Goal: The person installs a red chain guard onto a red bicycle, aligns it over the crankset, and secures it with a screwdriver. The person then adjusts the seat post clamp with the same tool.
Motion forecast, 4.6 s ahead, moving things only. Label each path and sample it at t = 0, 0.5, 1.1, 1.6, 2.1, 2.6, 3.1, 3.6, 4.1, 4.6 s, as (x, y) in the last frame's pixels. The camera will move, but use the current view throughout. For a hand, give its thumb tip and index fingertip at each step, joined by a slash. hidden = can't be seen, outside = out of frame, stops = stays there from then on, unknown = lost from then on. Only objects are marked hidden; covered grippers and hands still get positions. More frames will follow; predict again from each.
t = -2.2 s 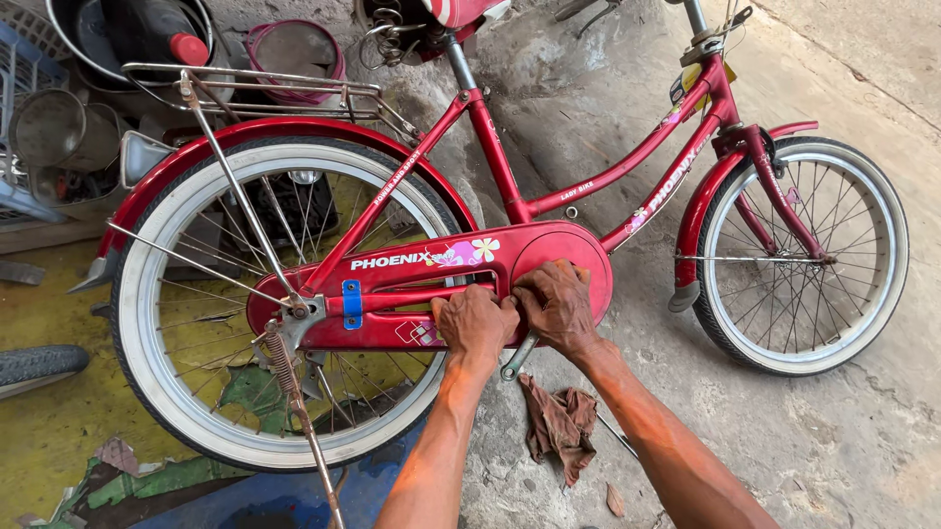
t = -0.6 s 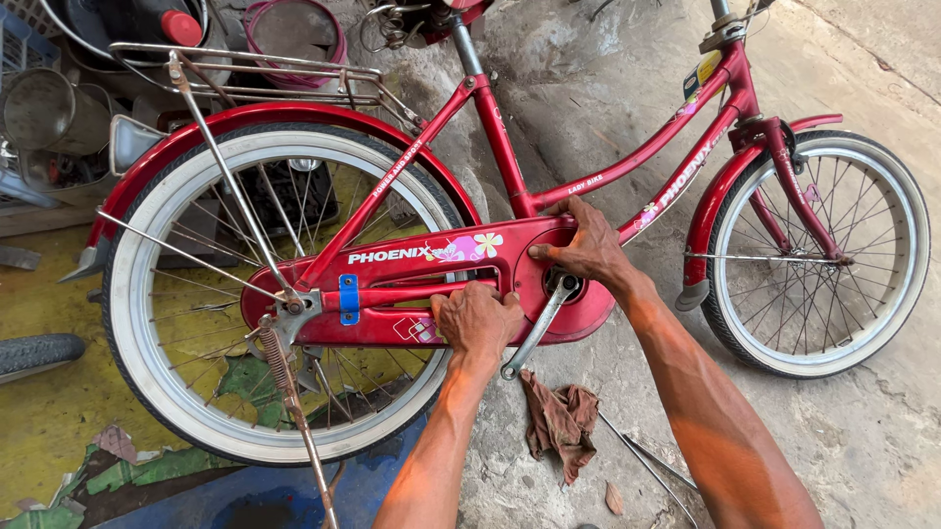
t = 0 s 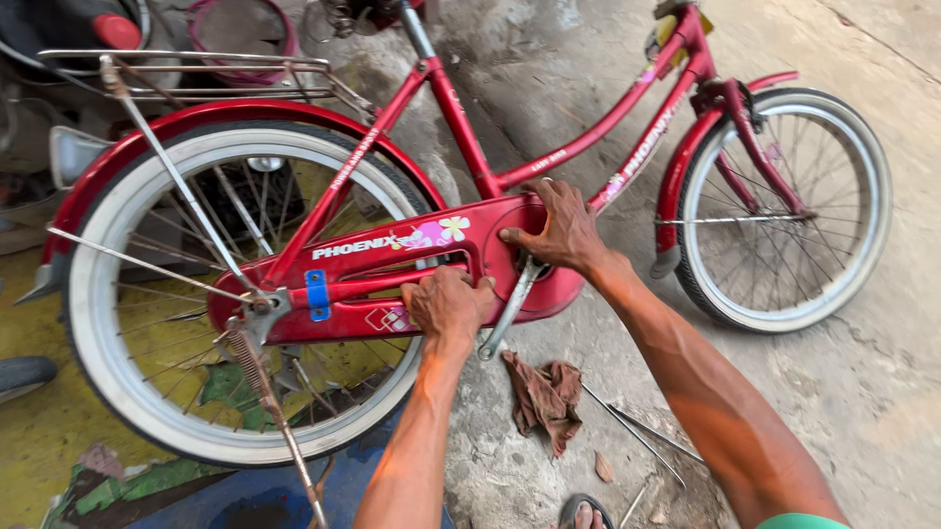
yellow and black screwdriver: hidden hidden outside outside (581, 279) (551, 274) (537, 271) (517, 259) (526, 256) (527, 253)
right hand: (505, 234)/(529, 184) (667, 434)/(672, 425) outside (512, 528)/(491, 521) (599, 295)/(595, 288) (573, 289)/(572, 277) (560, 286)/(548, 273) (515, 263)/(542, 242) (529, 253)/(572, 251) (532, 257)/(571, 249)

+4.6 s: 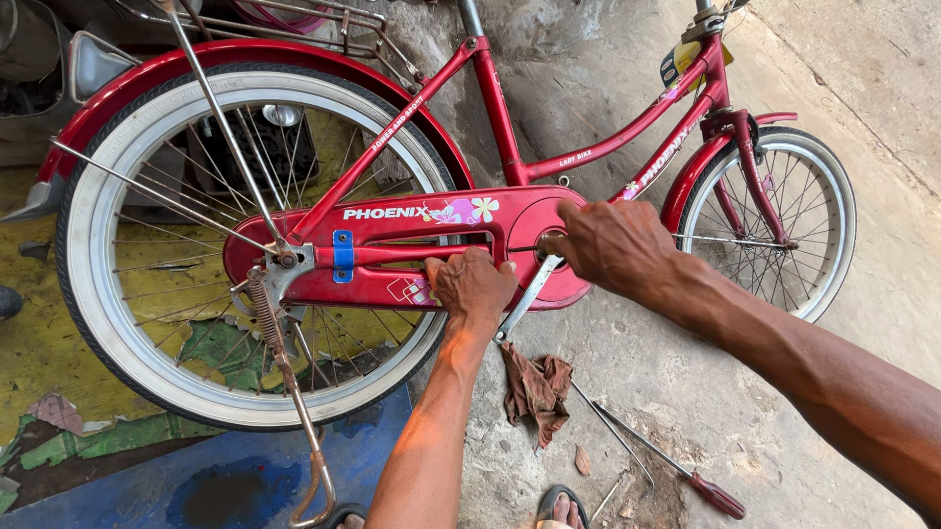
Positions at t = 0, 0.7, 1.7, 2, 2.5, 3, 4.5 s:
yellow and black screwdriver: (547, 244) (544, 253) (544, 251) (547, 251) (545, 247) (544, 251) (594, 467)
left hand: (511, 265)/(488, 274) (510, 266)/(489, 276) (506, 281)/(492, 282) (506, 280)/(490, 280) (507, 279)/(490, 278) (509, 280)/(492, 280) (479, 295)/(474, 276)
right hand: (551, 248)/(590, 245) (558, 257)/(559, 242) (547, 260)/(575, 259) (562, 257)/(565, 244) (547, 247)/(586, 255) (564, 258)/(565, 249) (600, 428)/(597, 409)

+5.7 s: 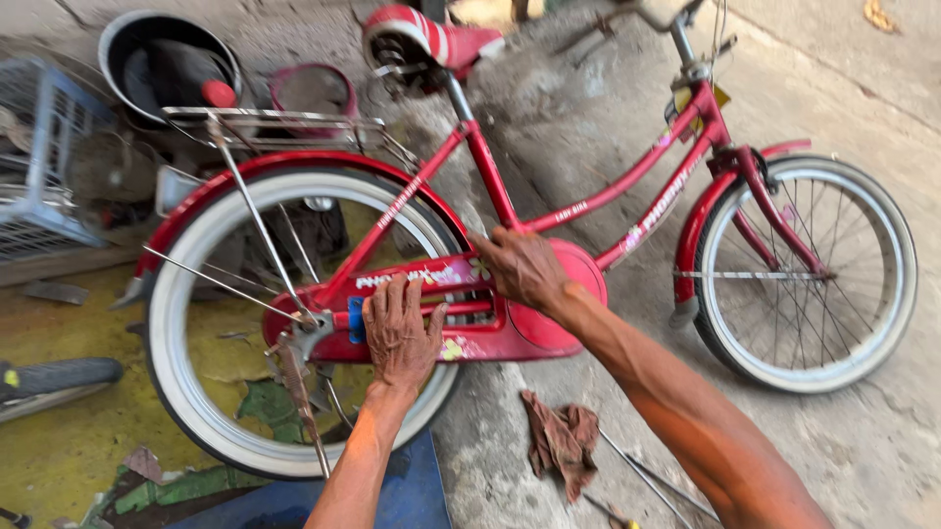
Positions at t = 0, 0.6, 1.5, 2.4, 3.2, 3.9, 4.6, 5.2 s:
red bicycle: (513, 231) (513, 231) (514, 234) (525, 246) (571, 331) (602, 479) outside (618, 518)
left hand: (442, 306)/(412, 277) (341, 272)/(299, 251) (350, 456)/(335, 466) (346, 483)/(339, 497) outside outside/(281, 461) outside outside
right hand: (495, 263)/(473, 235) (484, 318)/(459, 286) (478, 151)/(486, 171) (490, 144)/(500, 174) (536, 207)/(539, 228) (620, 362)/(620, 326) (667, 506)/(661, 465) outside

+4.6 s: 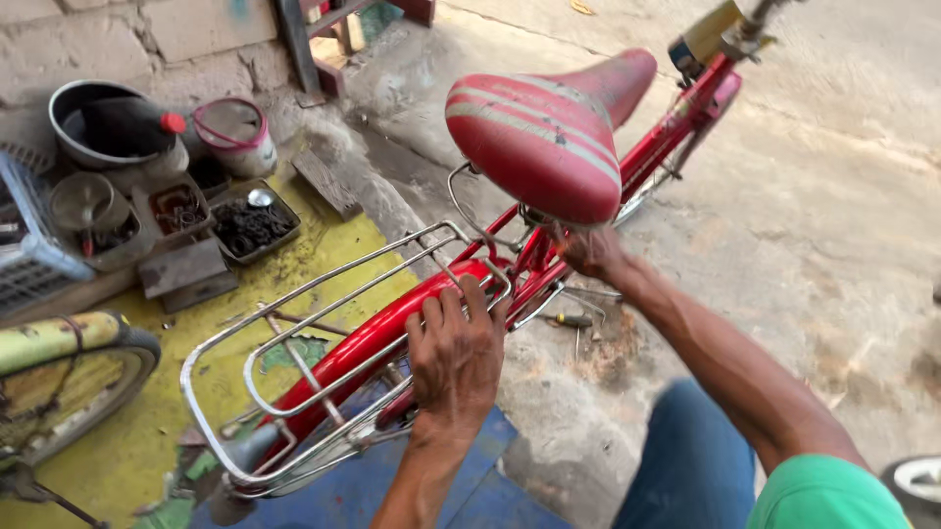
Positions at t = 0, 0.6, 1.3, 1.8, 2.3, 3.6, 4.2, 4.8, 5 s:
left hand: (504, 306)/(459, 283) (525, 313)/(478, 281) (612, 174)/(605, 98) (609, 181)/(599, 134) (607, 179)/(594, 139) (606, 175)/(584, 177) stops
right hand: (547, 224)/(538, 213) (530, 315)/(538, 306) (518, 320)/(525, 309) (539, 297)/(549, 287) (554, 281)/(565, 272) (557, 284)/(565, 271) (550, 290)/(560, 277) stops

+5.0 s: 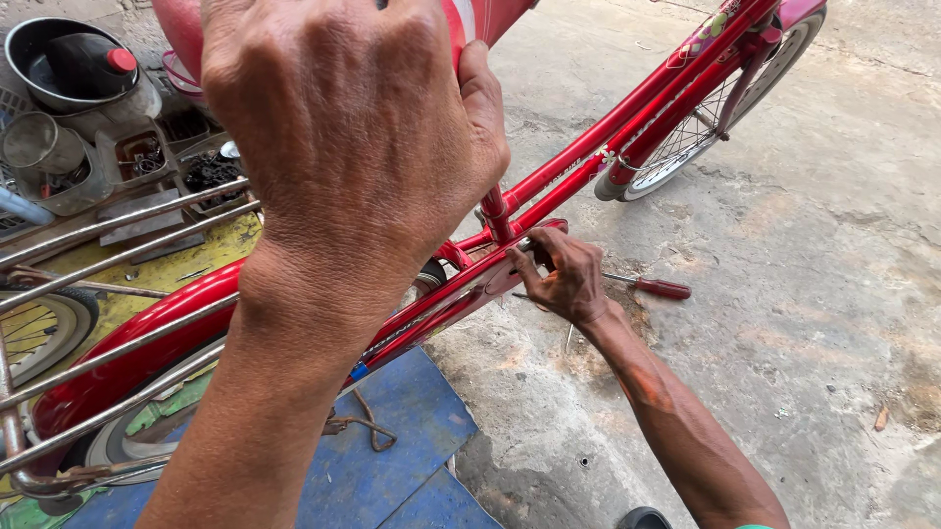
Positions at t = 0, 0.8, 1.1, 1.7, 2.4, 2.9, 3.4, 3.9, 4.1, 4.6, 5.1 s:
yellow and black screwdriver: (555, 302) (555, 302) (555, 302) (555, 302) (555, 302) (555, 302) (547, 297) (550, 326) (547, 322) (524, 331) (524, 331)
left hand: (453, 42)/(394, 50) (449, 43)/(392, 48) (449, 42)/(403, 48) (456, 37)/(401, 55) (482, 34)/(451, 23) (429, 88)/(416, 40) (380, 107)/outside (397, 124)/(383, 57) (466, 252)/(455, 228) (480, 307)/(481, 298) (485, 301)/(486, 292)
right hand: (510, 255)/(523, 242) (511, 253)/(528, 240) (503, 254)/(517, 235) (511, 257)/(527, 240) (560, 242)/(564, 240) (590, 341)/(588, 313) (548, 314)/(542, 299) (543, 343)/(526, 337) (532, 337)/(514, 331) (518, 333)/(503, 325) (521, 332)/(505, 323)

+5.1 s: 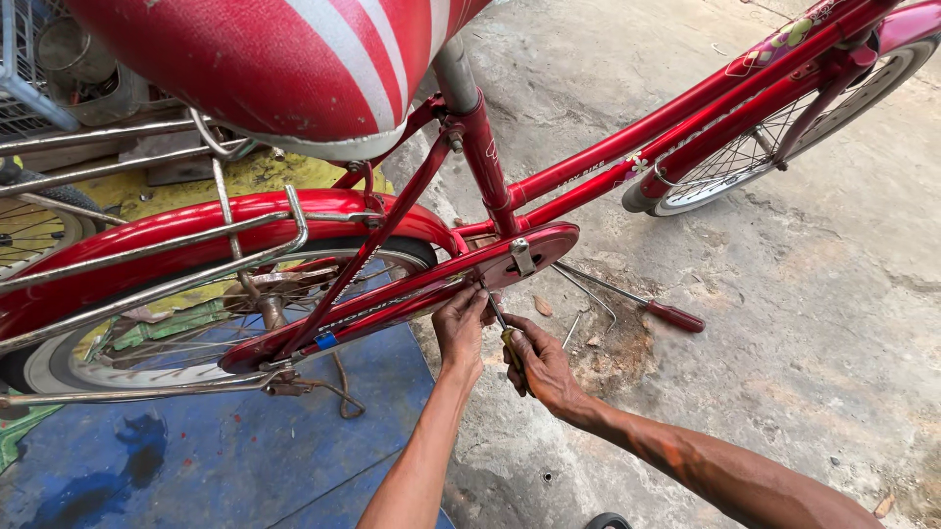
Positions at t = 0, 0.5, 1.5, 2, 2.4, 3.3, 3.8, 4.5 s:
left hand: (483, 293)/(487, 284) (486, 294)/(490, 288) (496, 296)/(498, 286) (491, 294)/(500, 293) (469, 299)/(471, 276) (450, 295)/(453, 269) (504, 306)/(506, 314) (498, 307)/(503, 315)
right hand: (512, 334)/(499, 321) (511, 334)/(500, 322) (515, 328)/(498, 351) (510, 325)/(500, 342) (517, 325)/(494, 324) (494, 337)/(506, 318) (510, 336)/(514, 332) (501, 257)/(498, 238)

